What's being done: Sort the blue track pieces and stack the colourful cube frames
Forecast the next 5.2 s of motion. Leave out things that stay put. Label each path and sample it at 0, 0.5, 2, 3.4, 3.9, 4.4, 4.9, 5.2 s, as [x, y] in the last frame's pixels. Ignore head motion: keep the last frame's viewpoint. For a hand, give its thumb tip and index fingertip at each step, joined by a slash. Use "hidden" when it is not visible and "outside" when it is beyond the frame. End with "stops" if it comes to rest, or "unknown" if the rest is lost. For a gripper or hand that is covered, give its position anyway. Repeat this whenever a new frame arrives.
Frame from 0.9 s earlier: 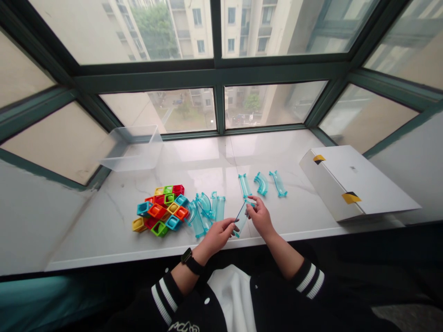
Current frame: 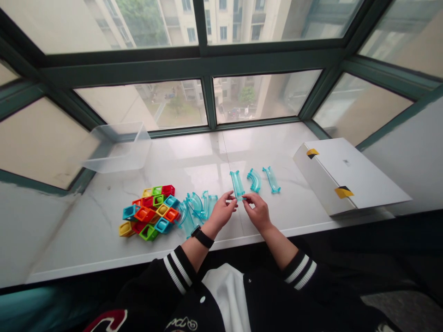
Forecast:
curved translucent blue track piece: [196, 202] [196, 202] [196, 202] [196, 202] [196, 202] [196, 202] [205, 202] [209, 203]
left hand: [236, 199]/[234, 192] [239, 200]/[238, 191] [238, 202]/[238, 193] [183, 215]/[185, 209] [204, 228]/[208, 216] [207, 228]/[211, 218] [210, 227]/[213, 213] [210, 230]/[213, 214]
right hand: [245, 200]/[242, 197] [246, 191]/[242, 189] [247, 195]/[244, 190] [237, 211]/[234, 210] [216, 228]/[212, 225] [217, 227]/[216, 226] [217, 226]/[217, 227] [218, 215]/[217, 215]

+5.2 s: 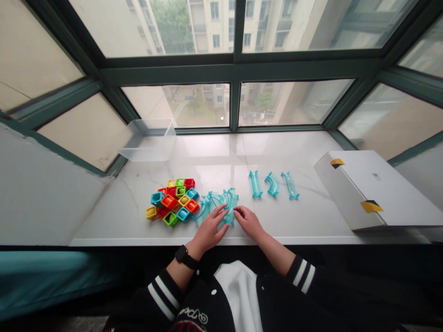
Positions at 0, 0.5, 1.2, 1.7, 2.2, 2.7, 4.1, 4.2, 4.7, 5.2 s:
curved translucent blue track piece: [228, 199] [227, 200] [230, 202] [231, 208] stops
straight translucent blue track piece: [232, 207] [239, 202] [242, 205] [238, 207] stops
left hand: [227, 224]/[231, 210] [228, 228]/[234, 217] [230, 230]/[235, 223] [230, 220]/[230, 212] stops
right hand: [235, 212]/[233, 212] [238, 206]/[238, 209] [240, 207]/[240, 209] [237, 215]/[238, 212] [235, 218]/[236, 214] [237, 215]/[236, 212] [235, 222]/[235, 210] stops

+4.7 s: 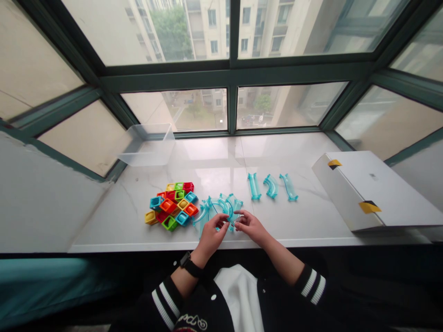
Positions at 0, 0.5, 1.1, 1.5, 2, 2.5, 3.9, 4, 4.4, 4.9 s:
curved translucent blue track piece: [229, 209] [229, 209] [230, 205] [237, 200] [236, 202] [262, 188] [277, 179] [276, 178] [272, 179] [272, 180]
left hand: [228, 222]/[229, 218] [230, 221]/[230, 218] [230, 219]/[229, 217] [237, 215]/[236, 214] [235, 215]/[235, 214] [231, 216]/[233, 214] [228, 225]/[231, 217] stops
right hand: [234, 224]/[234, 214] [236, 223]/[234, 213] [237, 222]/[241, 203] [246, 217]/[240, 214] [244, 218]/[238, 216] [272, 205]/[268, 203] [283, 194]/[280, 192] [281, 193]/[278, 190] [279, 193]/[275, 190] [278, 193]/[273, 191]

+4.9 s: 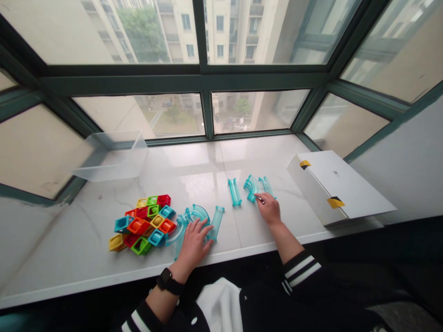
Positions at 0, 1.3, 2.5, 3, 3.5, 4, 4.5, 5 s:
curved translucent blue track piece: [201, 211] [201, 211] [201, 211] [201, 211] [201, 211] [201, 218] [191, 217] [215, 221]
left hand: [209, 238]/[213, 227] [209, 238]/[213, 227] [210, 238]/[213, 227] [210, 239]/[215, 228] [214, 241]/[217, 227] [209, 231]/[210, 218] [196, 231]/[194, 216] [213, 244]/[220, 233]
right hand: [258, 198]/[253, 195] [257, 198]/[253, 196] [258, 199]/[256, 191] [247, 216]/[246, 211] [223, 236]/[217, 228] [223, 237]/[216, 229] [223, 239]/[216, 230] [222, 230]/[218, 227]

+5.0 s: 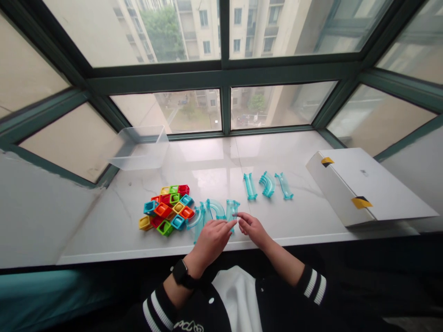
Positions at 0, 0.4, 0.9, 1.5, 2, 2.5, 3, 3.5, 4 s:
curved translucent blue track piece: [233, 209] [237, 216] [240, 215] [232, 211] [224, 210] [233, 208] [261, 188] [270, 179] [270, 177]
left hand: [230, 232]/[237, 221] [235, 234]/[245, 230] [229, 226]/[235, 220] [226, 222]/[229, 218] [229, 225]/[228, 223] [235, 221]/[236, 220] [260, 212]/[264, 197] [271, 203]/[268, 186] [272, 200]/[265, 184]
right hand: [238, 220]/[234, 217] [238, 220]/[236, 222] [241, 218]/[238, 219] [238, 222]/[239, 205] [234, 228]/[231, 225] [244, 224]/[238, 221] [272, 205]/[267, 202] [278, 192]/[273, 190] [276, 191]/[271, 187]

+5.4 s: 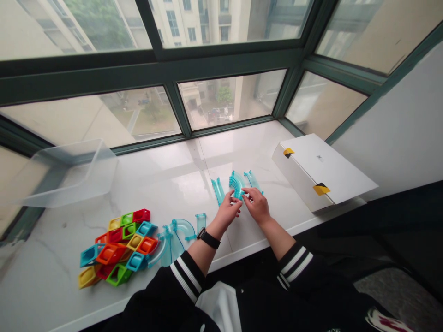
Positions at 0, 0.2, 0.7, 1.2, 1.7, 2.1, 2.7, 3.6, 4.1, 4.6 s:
curved translucent blue track piece: [158, 251] [158, 251] [158, 251] [158, 251] [158, 251] [158, 251] [158, 251] [167, 247] [169, 243] [174, 246]
left hand: [243, 201]/[234, 190] [244, 203]/[234, 190] [196, 237]/[193, 221] [180, 257]/[179, 241] [184, 256]/[184, 241] [185, 256]/[187, 242] [177, 257]/[179, 247] [169, 257]/[165, 243] [167, 252]/[163, 242] [175, 254]/[175, 247]
right hand: [245, 195]/[242, 190] [245, 195]/[241, 190] [245, 196]/[242, 189] [246, 196]/[242, 190] [245, 196]/[242, 191] [245, 199]/[246, 188] [232, 223]/[229, 220] [232, 222]/[230, 222] [232, 222]/[230, 223] [207, 237]/[207, 235]

